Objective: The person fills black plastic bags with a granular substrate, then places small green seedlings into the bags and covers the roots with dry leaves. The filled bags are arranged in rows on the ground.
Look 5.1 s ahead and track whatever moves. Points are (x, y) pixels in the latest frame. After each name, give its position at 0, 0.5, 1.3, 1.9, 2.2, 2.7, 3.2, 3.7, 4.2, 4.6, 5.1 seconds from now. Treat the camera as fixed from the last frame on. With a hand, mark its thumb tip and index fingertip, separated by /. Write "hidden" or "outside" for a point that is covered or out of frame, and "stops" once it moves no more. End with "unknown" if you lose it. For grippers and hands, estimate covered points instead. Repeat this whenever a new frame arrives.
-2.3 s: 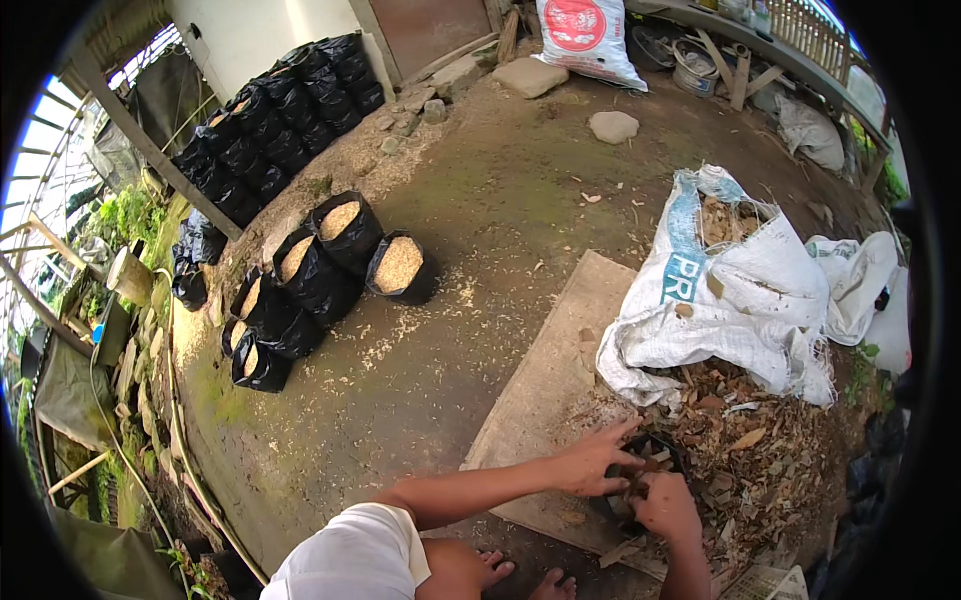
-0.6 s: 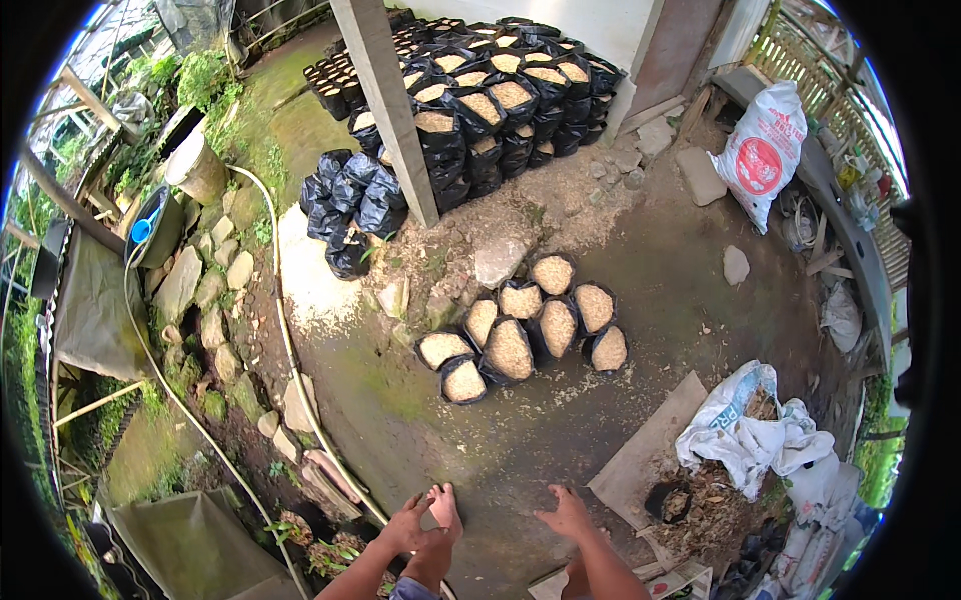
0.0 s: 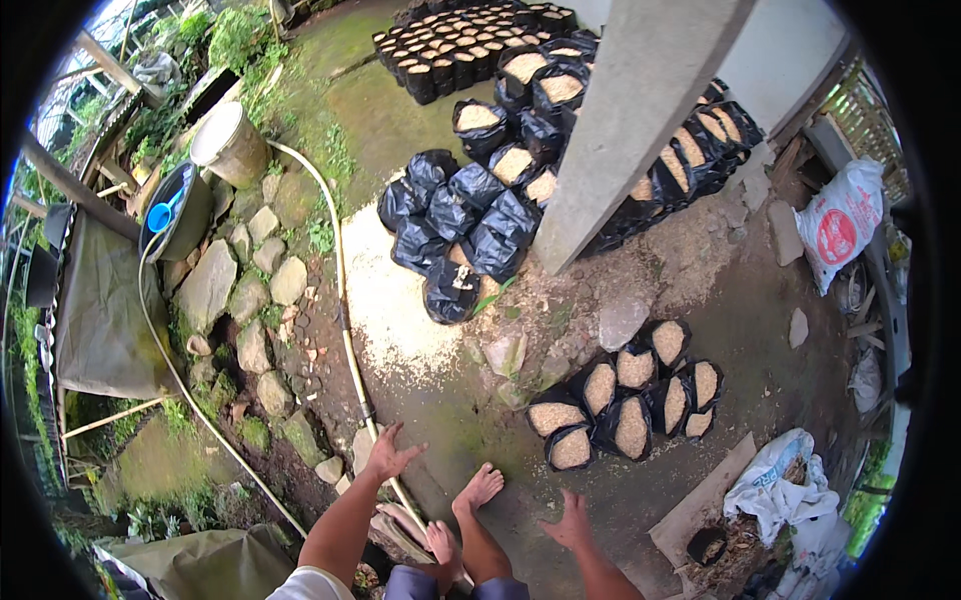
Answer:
black plastic bag of substrate: (451, 291) (451, 291) (451, 284) (459, 299) (449, 304) (528, 328) (662, 372) (633, 360) stops
black plastic bag of substrate: (494, 250) (494, 250) (494, 250) (494, 250) (494, 250) (494, 250) (494, 250) (494, 250) (491, 247) (483, 259) (469, 266)
left hand: (425, 448)/(397, 423) (405, 380)/(372, 376) (445, 284)/(429, 276) (451, 298)/(444, 279) (412, 304)/(422, 288) (432, 313)/(433, 295) (396, 287)/(366, 283) (397, 319)/(369, 315) (447, 315)/(415, 301) (464, 278)/(451, 268) (492, 270)/(467, 250)
right hand: (539, 524)/(564, 489) (459, 352)/(456, 317) (443, 316)/(467, 290) (471, 316)/(507, 308) (473, 307)/(480, 298) (563, 336)/(559, 325) (675, 401)/(681, 391) (502, 392)/(503, 381) (489, 281)/(499, 254) (487, 293)/(489, 280) (487, 293)/(492, 285)

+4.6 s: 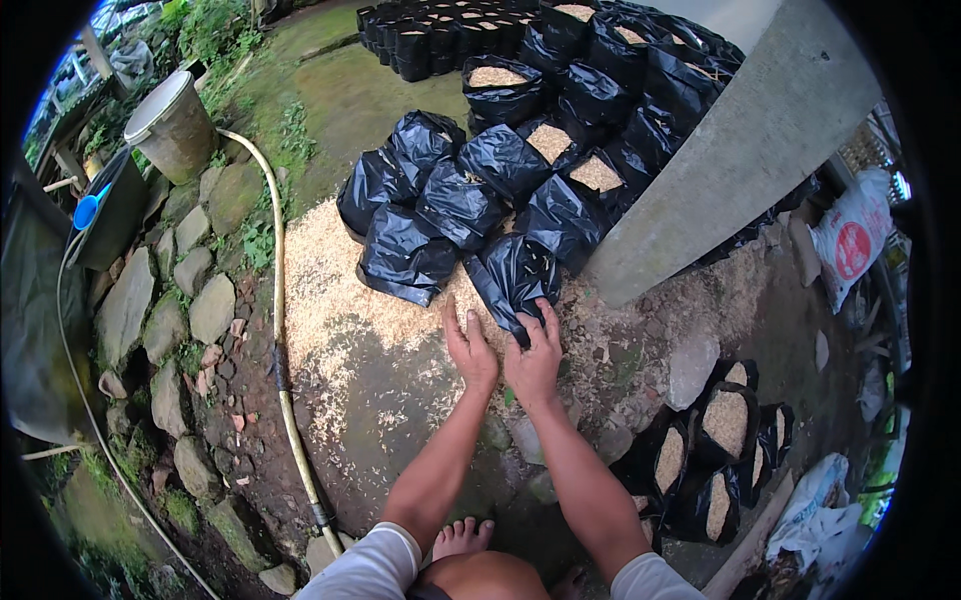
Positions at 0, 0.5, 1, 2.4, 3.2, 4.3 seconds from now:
black plastic bag of substrate: (514, 280) (501, 289) (488, 320) (424, 406) (703, 458) (677, 463)
left hand: (475, 313)/(452, 296) (544, 296)/(493, 261) (437, 315)/(428, 281) (399, 435)/(371, 373) (661, 470)/(681, 419) (338, 313)/(292, 311)
right hand: (515, 338)/(519, 315) (524, 337)/(531, 324) (528, 341)/(533, 330) (441, 357)/(439, 343) (723, 445)/(734, 436) (494, 365)/(504, 296)

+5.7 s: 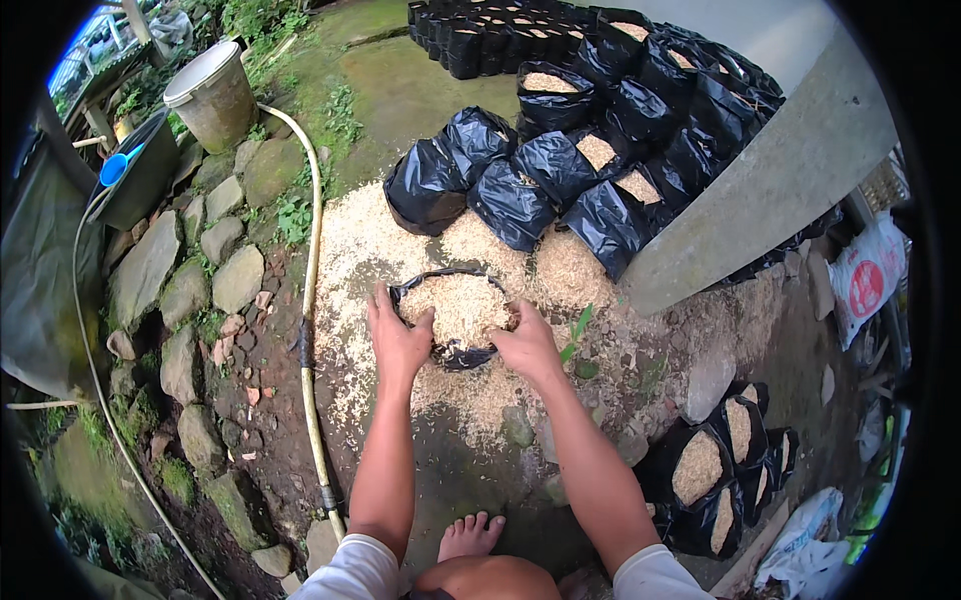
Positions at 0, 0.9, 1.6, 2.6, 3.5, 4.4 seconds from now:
black plastic bag of substrate: (453, 316) (404, 282) (412, 369) (807, 366) (779, 404) (779, 404)
black plastic bag of substrate: (610, 226) (610, 226) (610, 226) (610, 226) (600, 212) (587, 260)
left hand: (421, 305)/(391, 286) (367, 335)/(335, 266) (401, 396)/(370, 344) (454, 374)/(442, 327) (497, 275)/(448, 259) (575, 264)/(565, 233)
right hand: (497, 328)/(513, 305) (411, 375)/(429, 344) (469, 301)/(483, 278) (816, 417)/(817, 393) (598, 245)/(603, 193) (592, 302)/(602, 263)

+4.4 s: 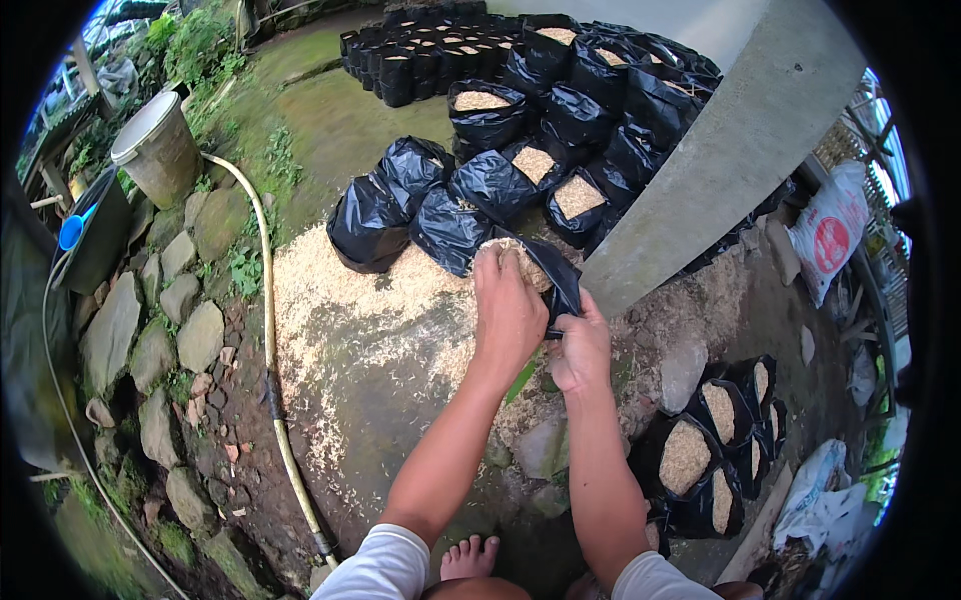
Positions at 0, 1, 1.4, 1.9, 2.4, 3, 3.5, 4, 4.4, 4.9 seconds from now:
black plastic bag of substrate: (536, 280) (415, 403) (385, 403) (404, 405) (397, 401) (411, 411) (463, 433) (647, 509) (638, 500) (649, 489)
left hand: (524, 287)/(510, 258) (358, 403)/(351, 371) (369, 435)/(353, 379) (380, 431)/(346, 385) (436, 453)/(433, 440) (396, 444)/(358, 384) (418, 467)/(416, 403) (607, 539)/(628, 493) (595, 527)/(616, 489) (421, 370)/(358, 346)
right hand: (547, 322)/(552, 281) (502, 278)/(518, 258) (463, 294)/(498, 252) (399, 343)/(405, 340) (473, 342)/(500, 308) (417, 365)/(419, 348) (503, 432)/(500, 427) (673, 505)/(676, 492) (659, 506)/(678, 487) (474, 333)/(479, 273)

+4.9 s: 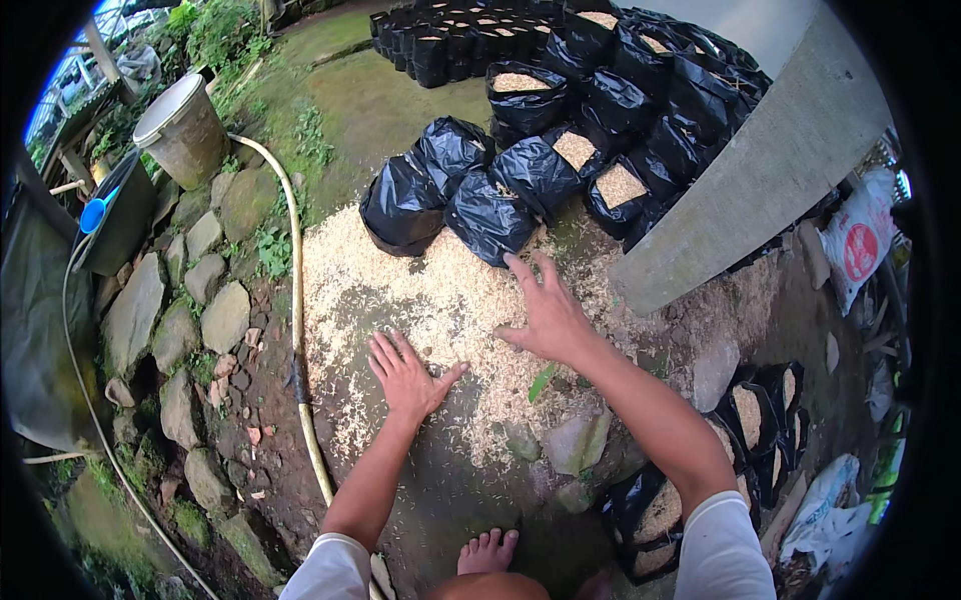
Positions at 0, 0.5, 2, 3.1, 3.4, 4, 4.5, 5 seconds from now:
black plastic bag of substrate: (491, 217) (489, 219) (437, 369) (412, 379) (433, 377) (723, 576) (671, 558) (682, 559)
black plastic bag of substrate: (536, 175) (536, 175) (536, 175) (536, 175) (536, 175) (536, 175) (536, 175) (540, 196)
left hand: (453, 357)/(389, 330) (458, 229)/(456, 229) (422, 410)/(399, 334) (377, 395)/(374, 352) (383, 399)/(377, 351) (602, 529)/(633, 478) (436, 383)/(381, 361) (474, 273)/(420, 268)
right hand: (511, 322)/(519, 260) (494, 261)/(491, 248) (474, 297)/(490, 259) (416, 372)/(417, 357) (452, 361)/(454, 336) (752, 575)/(743, 557) (688, 579)/(686, 566) (538, 267)/(568, 201)

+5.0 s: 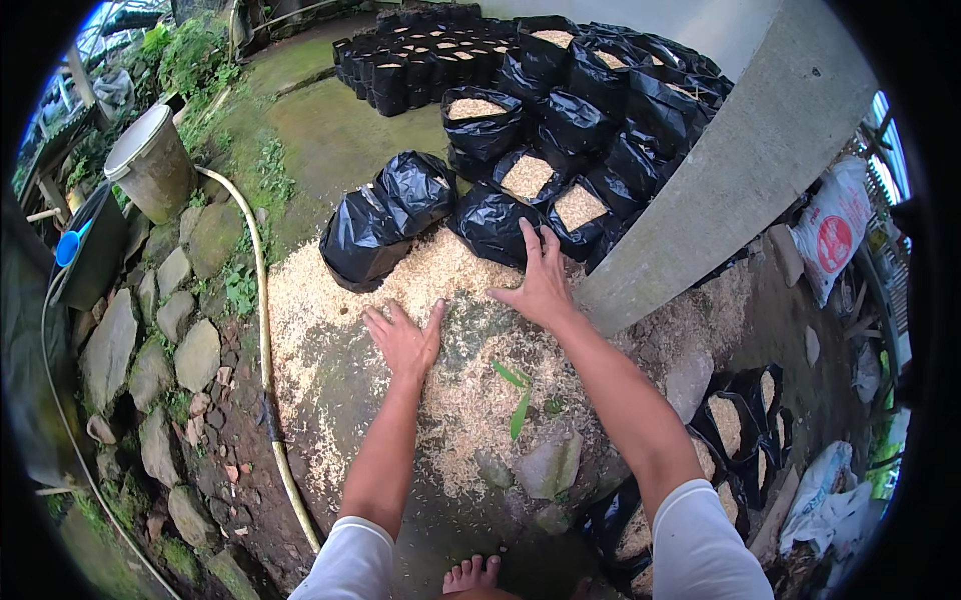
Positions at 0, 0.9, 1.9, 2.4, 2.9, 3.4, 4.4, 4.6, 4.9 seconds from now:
black plastic bag of substrate: (497, 225) (465, 307) (417, 433) (414, 442) (377, 431) (371, 430) (346, 405) (360, 431) (356, 434)
left hand: (436, 305)/(383, 302) (503, 324)/(464, 286) (390, 460)/(365, 411) (369, 441)/(364, 398) (356, 468)/(335, 423) (372, 481)/(334, 425) (332, 468)/(290, 408) (360, 474)/(321, 422) (349, 479)/(318, 428)
right hand: (498, 297)/(525, 228) (502, 344)/(490, 331) (456, 308)/(481, 269) (420, 303)/(423, 290) (436, 369)/(431, 340) (449, 420)/(433, 395) (412, 429)/(417, 400) (459, 363)/(483, 327) (449, 450)/(478, 391)

